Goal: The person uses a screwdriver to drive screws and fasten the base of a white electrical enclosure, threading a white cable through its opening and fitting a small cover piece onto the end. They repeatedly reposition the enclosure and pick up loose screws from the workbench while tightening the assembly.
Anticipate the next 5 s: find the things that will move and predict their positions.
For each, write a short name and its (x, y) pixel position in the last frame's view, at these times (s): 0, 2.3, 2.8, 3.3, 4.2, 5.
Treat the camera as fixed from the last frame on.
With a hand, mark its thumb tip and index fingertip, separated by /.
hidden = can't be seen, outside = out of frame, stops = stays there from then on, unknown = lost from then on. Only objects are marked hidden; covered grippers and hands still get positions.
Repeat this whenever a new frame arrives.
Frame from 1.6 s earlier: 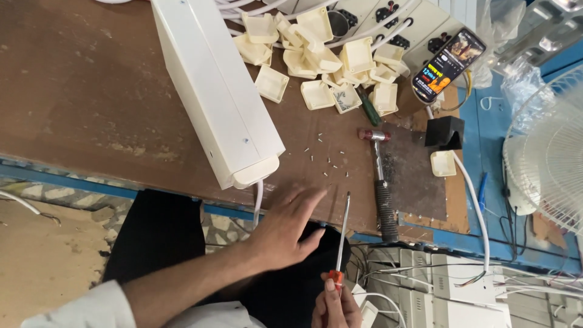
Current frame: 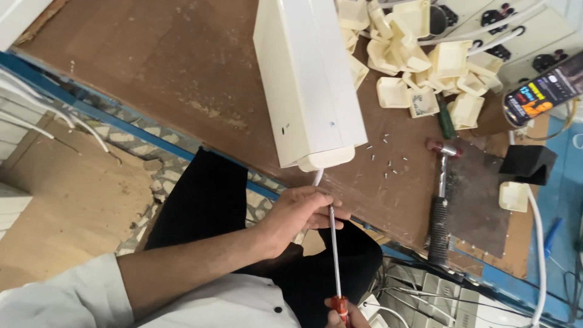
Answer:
red-handled screwdriver: (338, 287) hidden hidden (347, 259) (345, 251) (321, 267)
left hand: (327, 196)/(336, 204) (310, 165)/(327, 174) (311, 165)/(325, 177) (314, 164)/(325, 179) (315, 171)/(323, 169) (314, 189)/(322, 196)

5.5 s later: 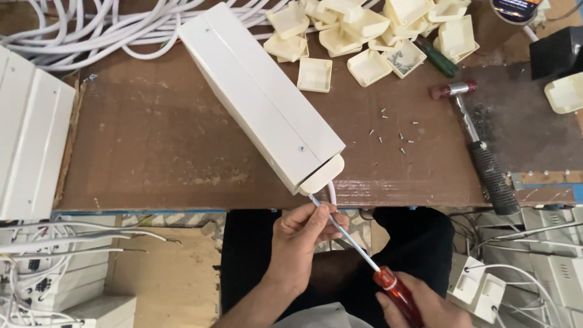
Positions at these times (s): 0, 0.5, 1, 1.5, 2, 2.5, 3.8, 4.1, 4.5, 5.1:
red-handled screwdriver: (375, 268) (372, 276) (372, 273) (373, 268) (367, 273) (366, 274) (368, 268) (364, 271) (361, 267) (360, 266)
left hand: (322, 210)/(335, 211) (326, 213)/(340, 215) (325, 210)/(340, 214) (321, 207)/(336, 210) (320, 206)/(335, 211) (317, 205)/(332, 208) (313, 199)/(329, 201) (314, 198)/(329, 201) (311, 197)/(325, 199) (310, 196)/(324, 199)
right hand: (380, 294)/(401, 269) (393, 288)/(382, 299) (387, 295)/(386, 289) (379, 297)/(382, 291) (389, 287)/(378, 295) (377, 290)/(381, 278) (379, 294)/(386, 275) (377, 291)/(376, 286) (378, 291)/(380, 285) (365, 290)/(381, 273)

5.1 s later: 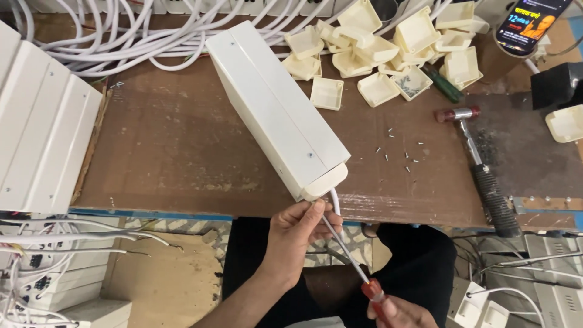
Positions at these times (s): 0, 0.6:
red-handled screwdriver: (364, 279) (384, 278)
left hand: (318, 206)/(331, 210) (338, 213)/(356, 217)
right hand: (369, 303)/(385, 286) (392, 310)/(392, 298)

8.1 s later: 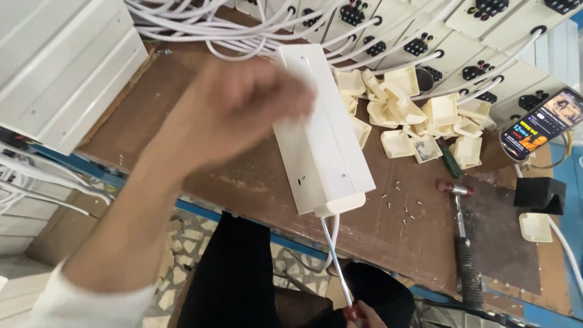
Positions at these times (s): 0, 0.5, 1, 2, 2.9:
red-handled screwdriver: hidden (341, 314) (336, 312) (336, 312) (378, 306)
white electrical enclosure: (322, 132) (313, 141) (316, 141) (328, 140) (325, 133)
left hand: (301, 114)/(306, 112) (333, 72)/(308, 66) unknown

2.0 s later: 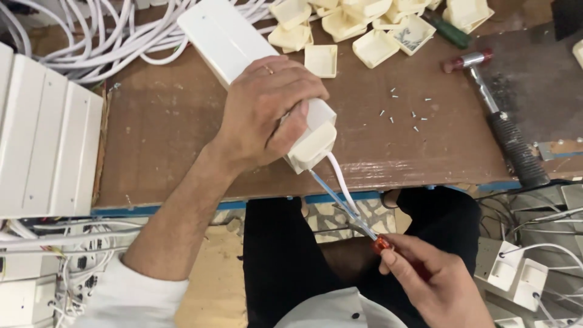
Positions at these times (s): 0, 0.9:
red-handled screwdriver: (373, 237) (408, 217)
right hand: (390, 257)/(383, 243) (414, 243)/(434, 215)

